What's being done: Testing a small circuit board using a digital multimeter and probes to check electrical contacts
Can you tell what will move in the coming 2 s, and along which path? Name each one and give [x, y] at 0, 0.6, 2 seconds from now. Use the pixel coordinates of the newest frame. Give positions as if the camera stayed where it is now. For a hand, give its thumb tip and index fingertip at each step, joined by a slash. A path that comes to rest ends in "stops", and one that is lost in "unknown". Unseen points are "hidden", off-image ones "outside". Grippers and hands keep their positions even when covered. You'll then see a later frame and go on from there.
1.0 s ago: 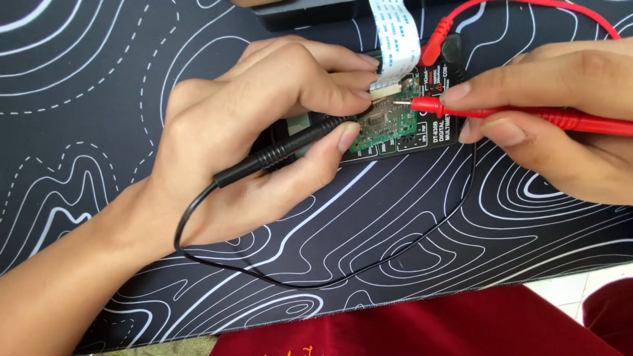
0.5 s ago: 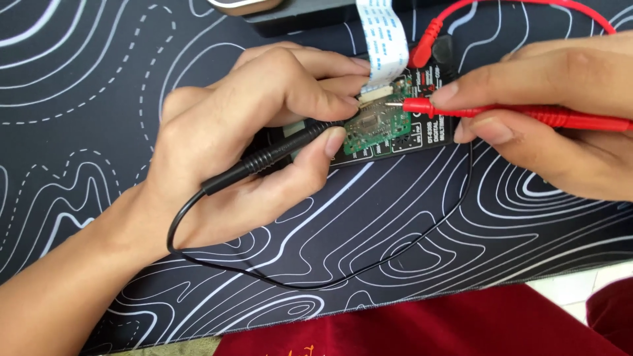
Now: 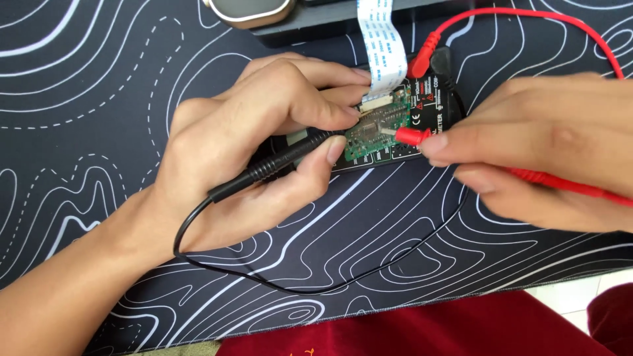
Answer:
red multimeter probe: [504, 169] [461, 193] [508, 124]
right hand: [477, 177]/[420, 135] [427, 185]/[404, 163] [452, 158]/[432, 124]

